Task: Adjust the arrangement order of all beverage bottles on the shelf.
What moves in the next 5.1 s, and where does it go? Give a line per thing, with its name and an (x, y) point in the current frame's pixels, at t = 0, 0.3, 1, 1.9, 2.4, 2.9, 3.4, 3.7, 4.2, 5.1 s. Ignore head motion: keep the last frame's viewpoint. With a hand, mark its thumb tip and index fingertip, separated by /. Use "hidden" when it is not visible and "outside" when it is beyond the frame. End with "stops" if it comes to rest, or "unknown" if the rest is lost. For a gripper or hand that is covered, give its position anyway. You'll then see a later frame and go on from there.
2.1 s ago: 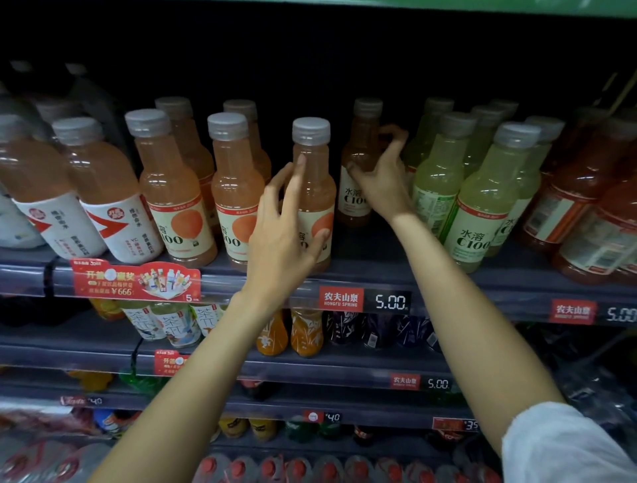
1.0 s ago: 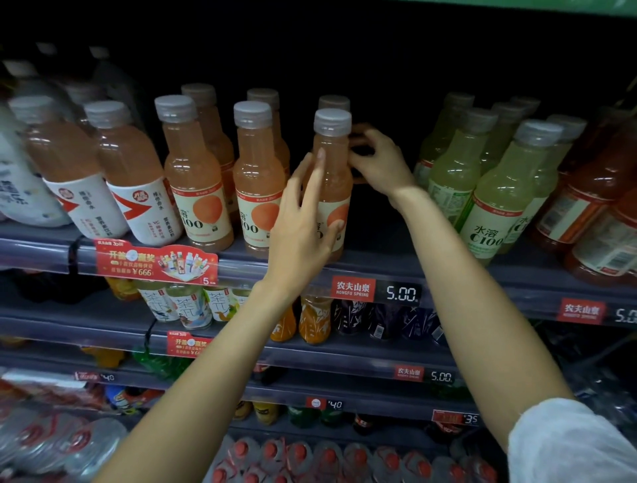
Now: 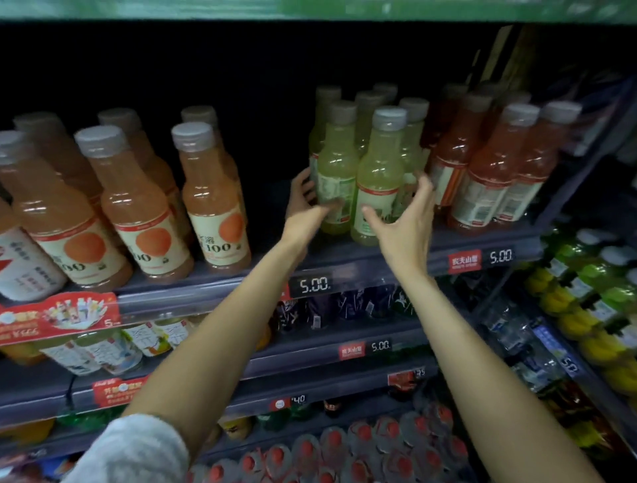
green C100 drink bottle: (336, 171) (341, 174) (330, 188) (292, 192) (290, 193) (288, 196) (287, 195) (288, 195) (294, 182) (294, 182)
green C100 drink bottle: (379, 177) (380, 178) (383, 177) (384, 178) (365, 181) (304, 166) (291, 157) (289, 154) stops
green C100 drink bottle: (364, 124) (364, 124) (364, 124) (364, 124) (364, 124) (364, 124) (364, 124) (364, 124) (364, 124) (372, 167)
left hand: (343, 203)/(313, 172) (348, 200)/(316, 163) (334, 202)/(274, 154) (308, 196)/(253, 156) (310, 206)/(245, 158) (304, 209)/(244, 154) (303, 210)/(243, 156) (303, 210)/(244, 157) (299, 208)/(254, 167) (379, 177)/(346, 125)
right hand: (363, 207)/(411, 174) (361, 212)/(400, 166) (360, 212)/(402, 166) (365, 209)/(403, 164) (353, 194)/(387, 155) (287, 137)/(305, 132) (282, 152)/(282, 132) (284, 155)/(279, 132) (348, 169)/(342, 153) (427, 179)/(430, 161)

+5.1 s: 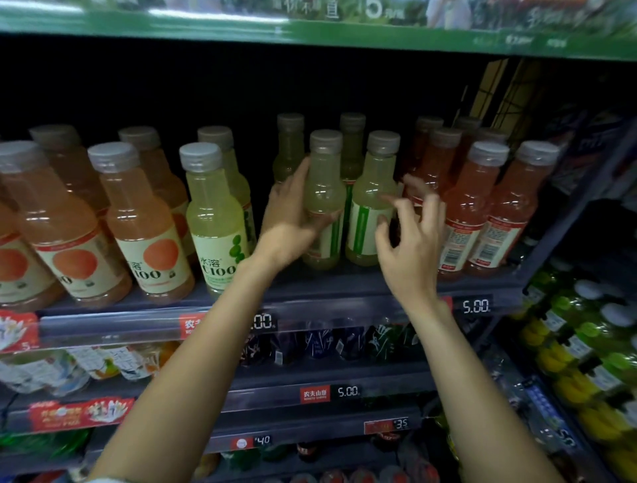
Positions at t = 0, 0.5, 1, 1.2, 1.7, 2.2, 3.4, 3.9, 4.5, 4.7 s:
green C100 drink bottle: (323, 199) (308, 213) (297, 222) (294, 222) (291, 222) (285, 221) (287, 222) (291, 221) (289, 215) (289, 215)
green C100 drink bottle: (290, 154) (290, 154) (290, 154) (290, 154) (290, 154) (306, 168) (299, 181) (295, 177) (305, 176) (305, 176)
left hand: (337, 209)/(305, 154) (339, 216)/(279, 157) (321, 224)/(268, 158) (314, 222)/(260, 151) (310, 226)/(256, 162) (300, 222)/(244, 166) (303, 223)/(251, 165) (310, 226)/(259, 162) (343, 224)/(335, 190) (383, 211)/(365, 158)
right hand: (385, 216)/(388, 197) (322, 265)/(336, 214) (309, 263)/(319, 222) (306, 266)/(316, 224) (315, 180)/(307, 164) (293, 185)/(294, 167) (290, 179)/(302, 154) (294, 174)/(299, 150) (364, 221)/(400, 180) (358, 223)/(398, 182)

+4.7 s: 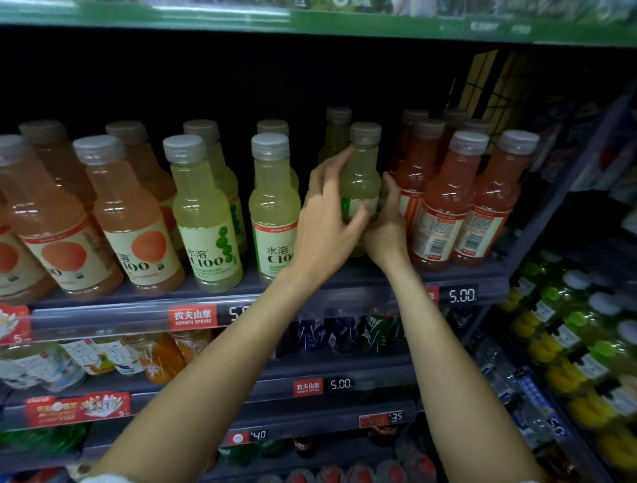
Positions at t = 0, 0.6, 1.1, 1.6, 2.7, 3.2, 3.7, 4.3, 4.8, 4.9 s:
green C100 drink bottle: (360, 189) (351, 207) (343, 216) (345, 215) (345, 208) stops
green C100 drink bottle: (334, 141) (334, 141) (337, 144) (336, 150) (336, 153) (336, 169) stops
left hand: (366, 201)/(347, 148) (363, 225)/(333, 143) (360, 240)/(323, 160) (362, 240)/(327, 154) (352, 239)/(330, 171) (342, 228)/(325, 174) (365, 213)/(366, 186) (465, 213)/(426, 176) (449, 222)/(408, 163) (442, 222)/(407, 162)
right hand: (345, 214)/(384, 174) (375, 224)/(368, 191) (340, 156)/(348, 105) (331, 154)/(360, 111) (342, 170)/(339, 157) (364, 183)/(363, 170) (405, 238)/(409, 213) (455, 251)/(474, 214) (438, 254)/(449, 223) (478, 236)/(502, 217)

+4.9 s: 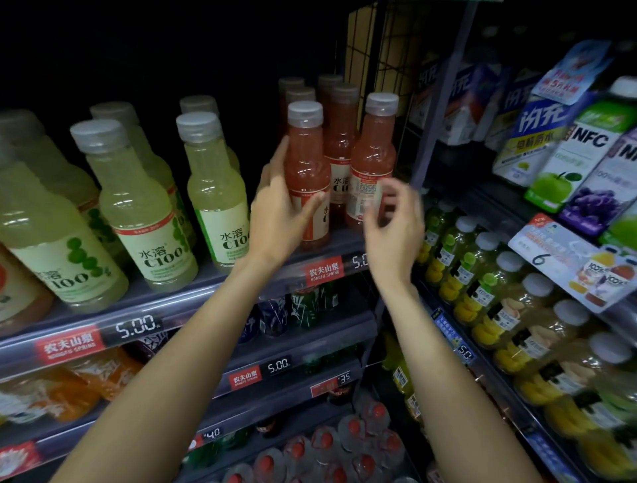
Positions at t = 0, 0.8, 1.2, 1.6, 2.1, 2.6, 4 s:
red C100 drink bottle: (307, 174) (295, 163) stops
red C100 drink bottle: (371, 159) (372, 160) (377, 165) (394, 165) (390, 163) (393, 163) (394, 160)
red C100 drink bottle: (340, 144) (340, 144) (340, 144) (340, 144) (340, 144) (351, 134) (367, 137)
left hand: (327, 193)/(282, 136) (369, 205)/(344, 155) (380, 197)/(347, 150) (390, 201)/(369, 163) (364, 201)/(362, 163) (364, 186)/(331, 133) (368, 169)/(356, 147)
right hand: (363, 202)/(381, 180) (351, 155)/(401, 124) (365, 154)/(402, 114) (400, 159)/(430, 112) (380, 166)/(425, 143) (376, 164)/(421, 144) (409, 166)/(426, 144)

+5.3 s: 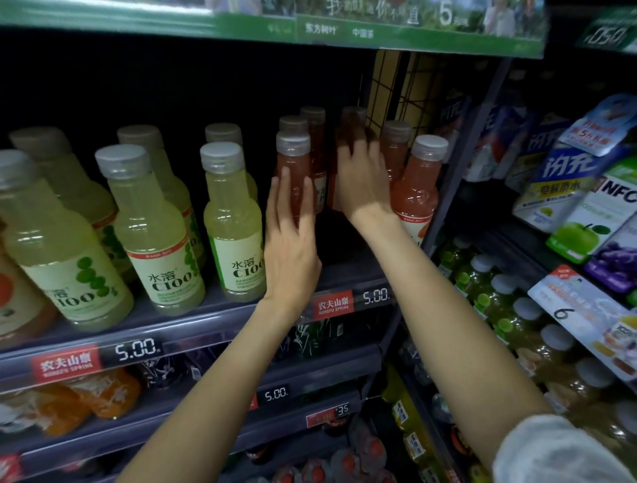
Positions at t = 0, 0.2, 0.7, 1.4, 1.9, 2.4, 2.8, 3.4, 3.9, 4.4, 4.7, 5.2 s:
red C100 drink bottle: (295, 194) (293, 194) (291, 197) (290, 195) (290, 195) (292, 196) (296, 194) (328, 193) (329, 191) (336, 181) stops
red C100 drink bottle: (349, 144) (346, 152) (345, 155) (338, 165) (329, 193) (358, 212) (364, 210) (364, 211) (368, 207) (361, 209) stops
left hand: (296, 236)/(298, 176) (301, 241)/(298, 180) (302, 238)/(304, 181) (303, 243)/(303, 181) (300, 244)/(303, 180) (322, 238)/(313, 188) (310, 231)/(278, 178) (335, 202)/(311, 156) (340, 192)/(320, 153) (336, 180)/(329, 159) (346, 152)/(331, 152) (343, 154)/(329, 145)
right hand: (348, 163)/(346, 131) (347, 154)/(348, 113) (338, 187)/(336, 162) (337, 173)/(331, 145) (318, 197)/(352, 160) (343, 220)/(386, 181) (347, 220)/(392, 181) (347, 222)/(392, 184) (347, 223)/(389, 189) (338, 226)/(388, 190) (336, 246)/(383, 218) (340, 247)/(385, 218)

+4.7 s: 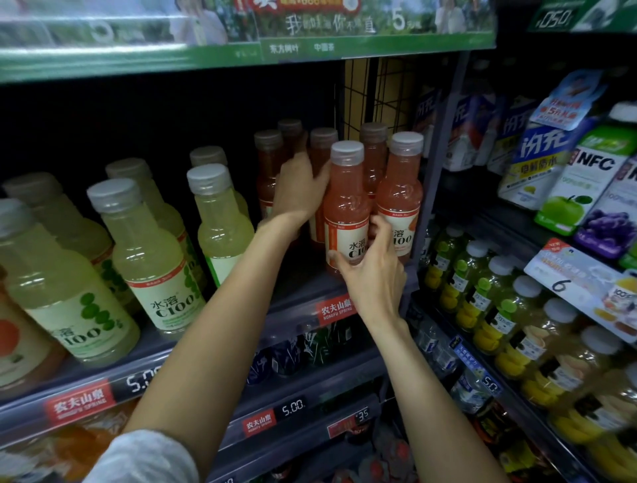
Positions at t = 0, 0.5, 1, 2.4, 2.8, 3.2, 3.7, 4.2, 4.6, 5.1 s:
red C100 drink bottle: (269, 177) (269, 177) (271, 182) (384, 285) (437, 300) (419, 302) (412, 290) (384, 260) (317, 220) (299, 232)
red C100 drink bottle: (292, 139) (292, 139) (292, 139) (292, 139) (292, 170) (285, 171) (281, 189) (286, 197) (280, 202) (274, 178)
left hand: (328, 159)/(314, 160) (325, 161)/(311, 154) (321, 171)/(307, 151) (306, 223)/(291, 196) (294, 189)/(266, 174) (299, 181)/(261, 168) (301, 181)/(249, 160) (289, 183)/(257, 157) (279, 168)/(281, 141) (280, 217)/(283, 192)
right hand: (331, 250)/(373, 216) (335, 250)/(374, 217) (345, 251)/(377, 223) (358, 279)/(456, 256) (405, 306)/(484, 264) (386, 317)/(459, 270) (382, 290)/(440, 236) (353, 256)/(409, 201) (287, 222)/(354, 150) (288, 209)/(319, 168)

